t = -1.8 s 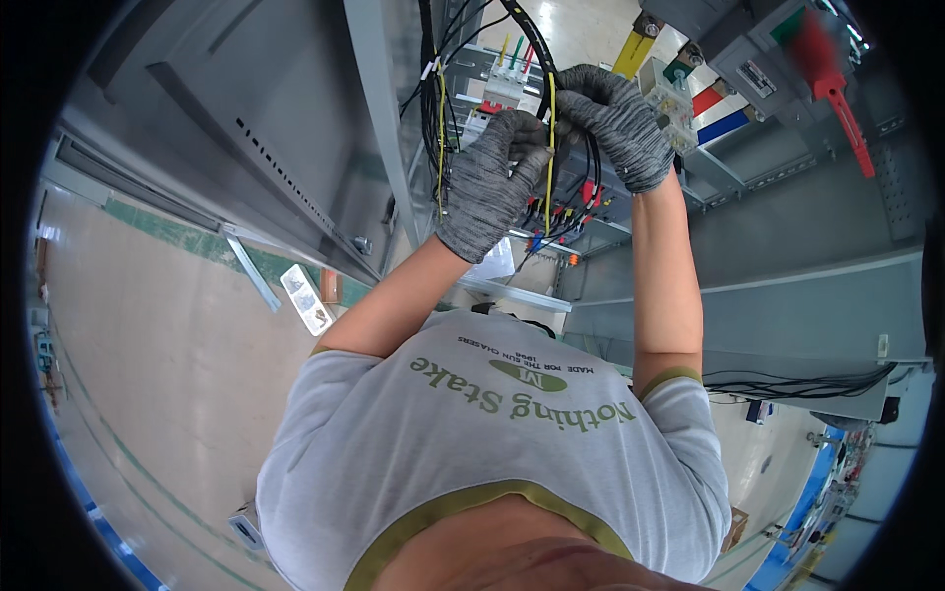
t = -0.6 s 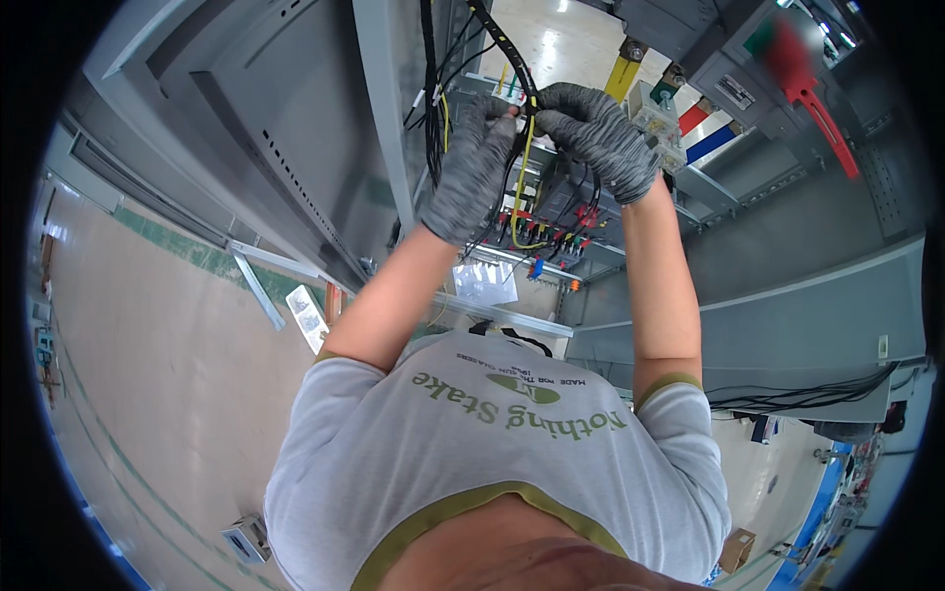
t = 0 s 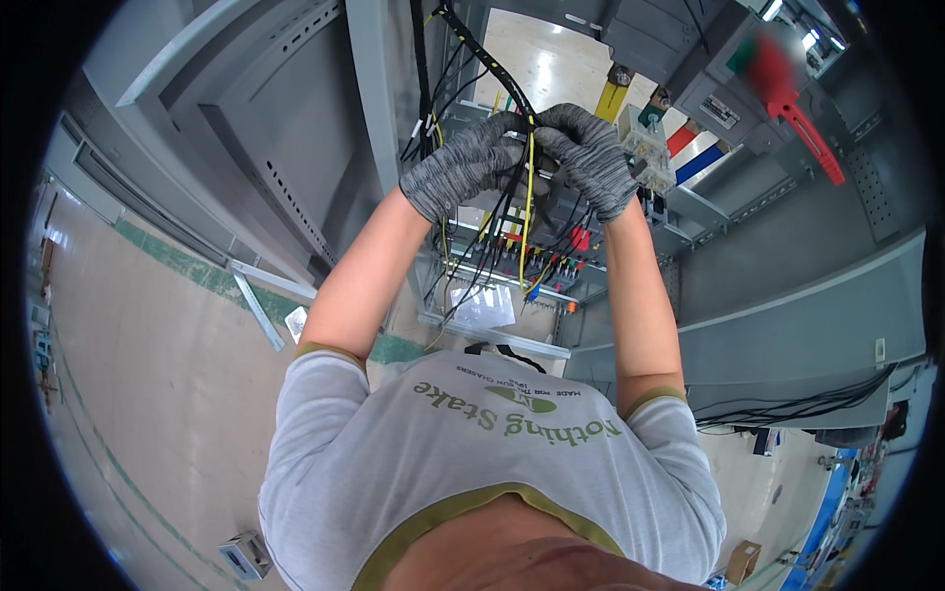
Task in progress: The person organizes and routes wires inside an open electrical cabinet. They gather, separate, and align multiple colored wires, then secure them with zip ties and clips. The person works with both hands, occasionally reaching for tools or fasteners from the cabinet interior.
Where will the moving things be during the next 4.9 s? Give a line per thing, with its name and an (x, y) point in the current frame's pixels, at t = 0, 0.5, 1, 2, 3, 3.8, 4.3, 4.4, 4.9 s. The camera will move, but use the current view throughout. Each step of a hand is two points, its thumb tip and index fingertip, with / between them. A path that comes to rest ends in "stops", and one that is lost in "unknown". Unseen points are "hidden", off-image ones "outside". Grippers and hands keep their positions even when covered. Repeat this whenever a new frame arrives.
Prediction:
black and yellow wire bundle with spiral wrap: (529, 124) (517, 118) (506, 126) (482, 138) (478, 142) (484, 144) (499, 153) (495, 153) (492, 157)
left hand: (528, 151)/(539, 126) (508, 110)/(497, 111) (540, 208)/(535, 176) (494, 154)/(499, 122) (463, 168)/(477, 179) (490, 156)/(496, 130) (507, 168)/(508, 164) (505, 168)/(508, 169) (496, 212)/(508, 223)
right hand: (539, 136)/(539, 126) (534, 130)/(531, 126) (514, 132)/(513, 124) (516, 142)/(514, 137) (492, 147)/(488, 133) (493, 135)/(494, 160) (521, 151)/(513, 165) (516, 160)/(514, 161) (509, 193)/(505, 161)

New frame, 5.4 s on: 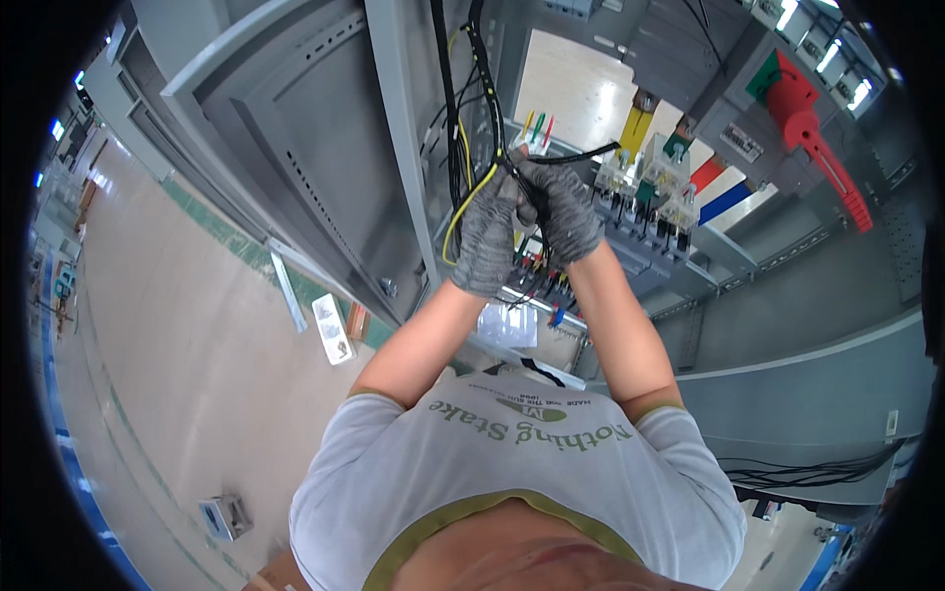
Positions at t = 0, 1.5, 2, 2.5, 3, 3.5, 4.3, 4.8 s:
black and yellow wire bundle with spiral wrap: (503, 160) (527, 171) (534, 165) (537, 152) (550, 166) (569, 175) (589, 146) (619, 112)
left hand: (515, 182)/(529, 163) (548, 199)/(554, 200) (537, 199)/(530, 186) (538, 174)/(530, 156) (544, 182)/(541, 168) (579, 210)/(596, 195) (625, 173)/(625, 179) (587, 97)/(592, 101)
right hand: (523, 162)/(513, 170) (558, 218)/(557, 217) (562, 208)/(564, 199) (540, 166)/(544, 162) (574, 187)/(567, 211) (602, 206)/(588, 207) (652, 199)/(668, 173) (672, 143)/(674, 128)

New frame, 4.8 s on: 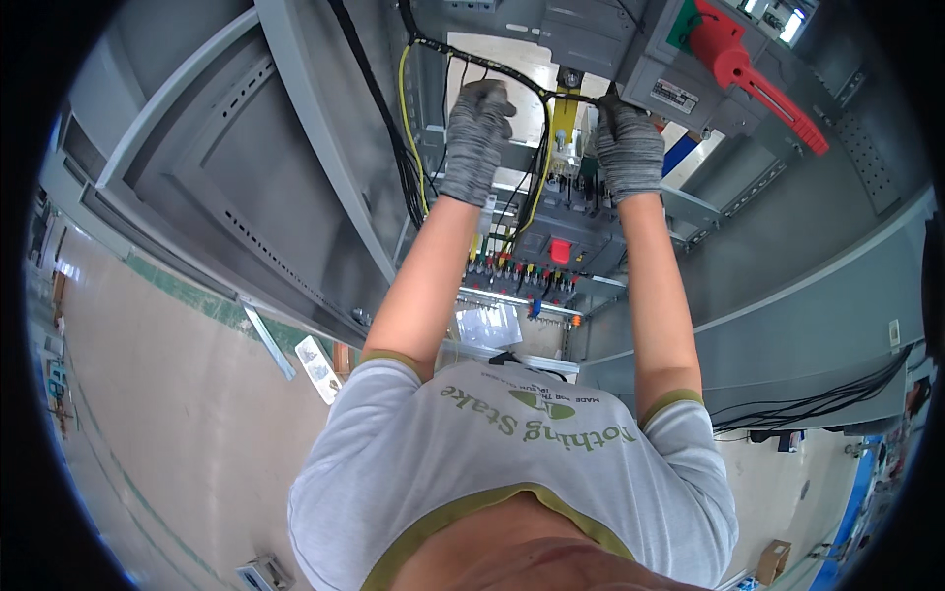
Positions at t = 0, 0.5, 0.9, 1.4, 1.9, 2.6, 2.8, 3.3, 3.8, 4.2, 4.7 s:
black and yellow wire bundle with spiral wrap: (546, 95) (534, 86) (531, 85) (533, 81) (539, 62) (536, 139) (541, 141) (557, 177) (540, 153) (542, 162) (535, 160)
left hand: (511, 87)/(516, 89) (485, 71)/(479, 61) (450, 39)/(434, 25) (488, 70)/(452, 33) (500, 52)/(471, 34) (563, 153)/(571, 158) (561, 152)/(567, 161) (552, 153)/(553, 165) (554, 163)/(560, 174) (551, 167)/(561, 180) (548, 172)/(554, 185)
right hand: (606, 114)/(606, 98) (598, 105)/(598, 92) (597, 106)/(598, 95) (596, 104)/(596, 93) (594, 97)/(597, 87) (578, 164)/(571, 156) (604, 199)/(596, 186) (578, 268)/(568, 257) (583, 269)/(573, 259) (585, 256)/(577, 259) (562, 272)/(564, 266)

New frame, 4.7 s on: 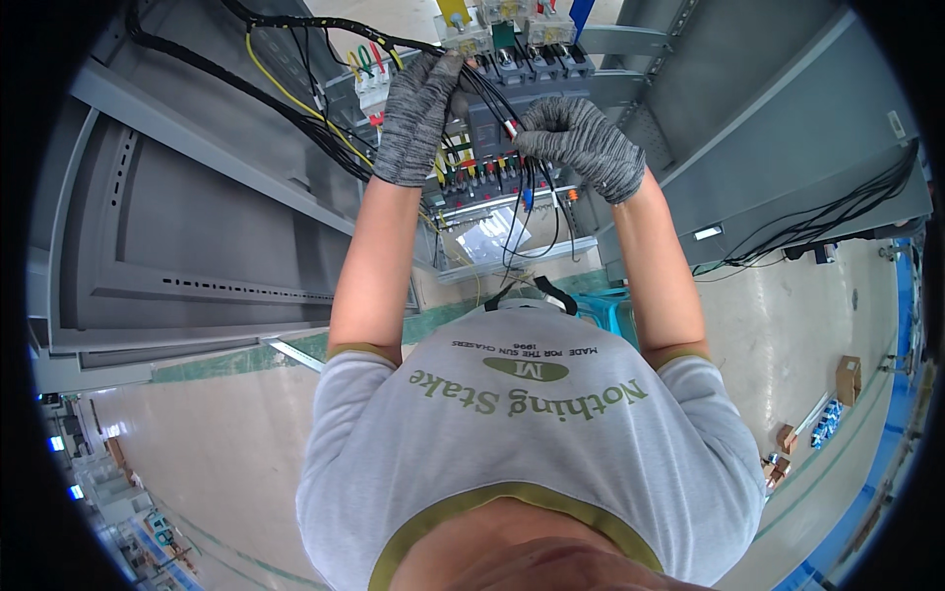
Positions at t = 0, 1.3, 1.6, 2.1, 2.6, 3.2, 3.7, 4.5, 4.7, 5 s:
black and yellow wire bundle with spiral wrap: (437, 52) (464, 53) (466, 54) (470, 54) (446, 46) (441, 55) (439, 63) (458, 75) (462, 70) (452, 68)
right hand: (520, 146)/(522, 141) (578, 170)/(564, 159) (595, 176)/(585, 162) (604, 176)/(588, 161) (544, 214)/(543, 199) (526, 104)/(528, 90) (492, 112)/(495, 105) (548, 187)/(540, 187) (563, 203)/(551, 205) (562, 200)/(557, 200)

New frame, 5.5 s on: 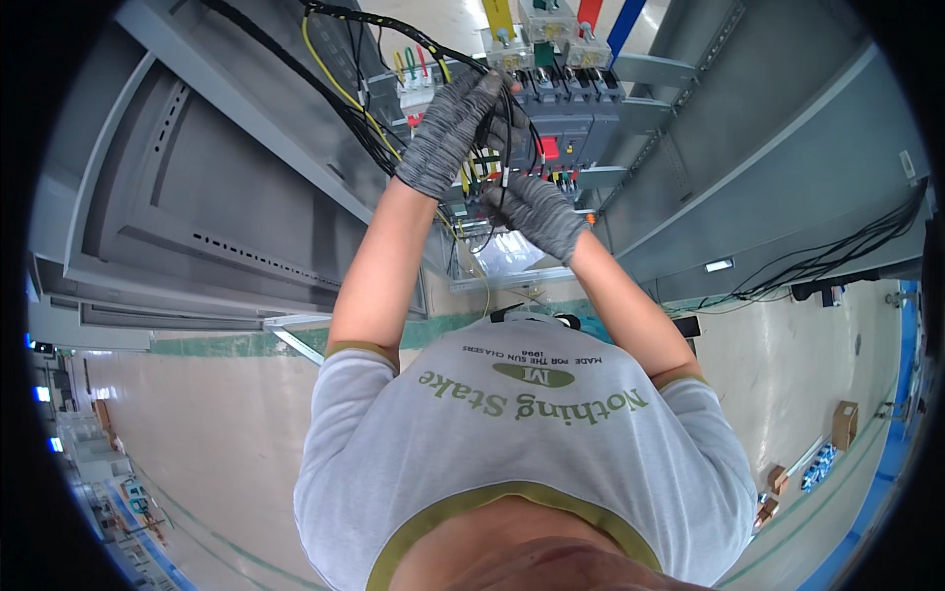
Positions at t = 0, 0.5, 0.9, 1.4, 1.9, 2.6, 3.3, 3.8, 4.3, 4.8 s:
black and yellow wire bundle with spiral wrap: (481, 68) (485, 72) (481, 74) (463, 84) (450, 90) (442, 101) (461, 95) (465, 106) (465, 122) (471, 110)
left hand: (500, 73)/(521, 88) (508, 100)/(518, 82) (486, 117)/(484, 88) (466, 115)/(469, 99) (460, 131)/(453, 125) (500, 147)/(488, 142) (491, 122)/(494, 103) (486, 124)/(490, 122) (485, 155)/(502, 166) (491, 125)/(500, 112)
right hand: (501, 197)/(501, 195) (537, 118)/(538, 90) (504, 93)/(498, 91) (485, 94)/(483, 101) (470, 103)/(477, 109) (476, 117)/(470, 107) (496, 114)/(483, 116) (501, 129)/(500, 119) (496, 139)/(490, 127) (503, 120)/(501, 116)

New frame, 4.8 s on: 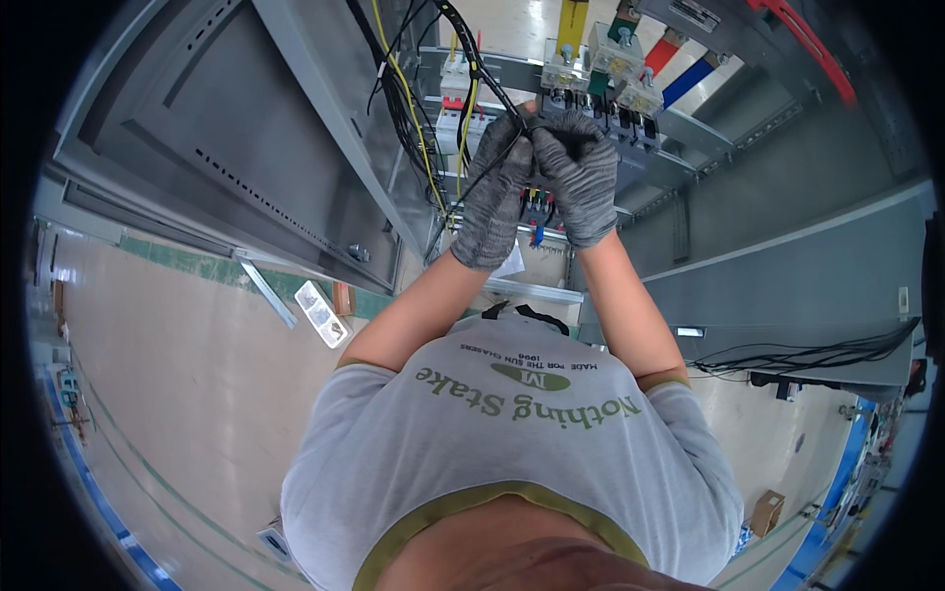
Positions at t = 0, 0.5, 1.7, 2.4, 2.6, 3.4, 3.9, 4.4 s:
black and yellow wire bundle with spiral wrap: (512, 114) (535, 115) (540, 118) (559, 101) (557, 104) (537, 116) (530, 122) (542, 129)
left hand: (527, 136)/(539, 125) (549, 131)/(557, 130) (553, 152)/(564, 157) (569, 150)/(566, 128) (576, 149)/(583, 133) (567, 178)/(565, 187) (557, 166)/(562, 154) (565, 162)/(571, 162)
right hand: (540, 134)/(539, 130) (580, 145)/(554, 142) (578, 153)/(576, 131) (586, 139)/(576, 141) (585, 140)/(570, 145) (577, 179)/(576, 156) (572, 162)/(568, 159) (584, 172)/(575, 166)

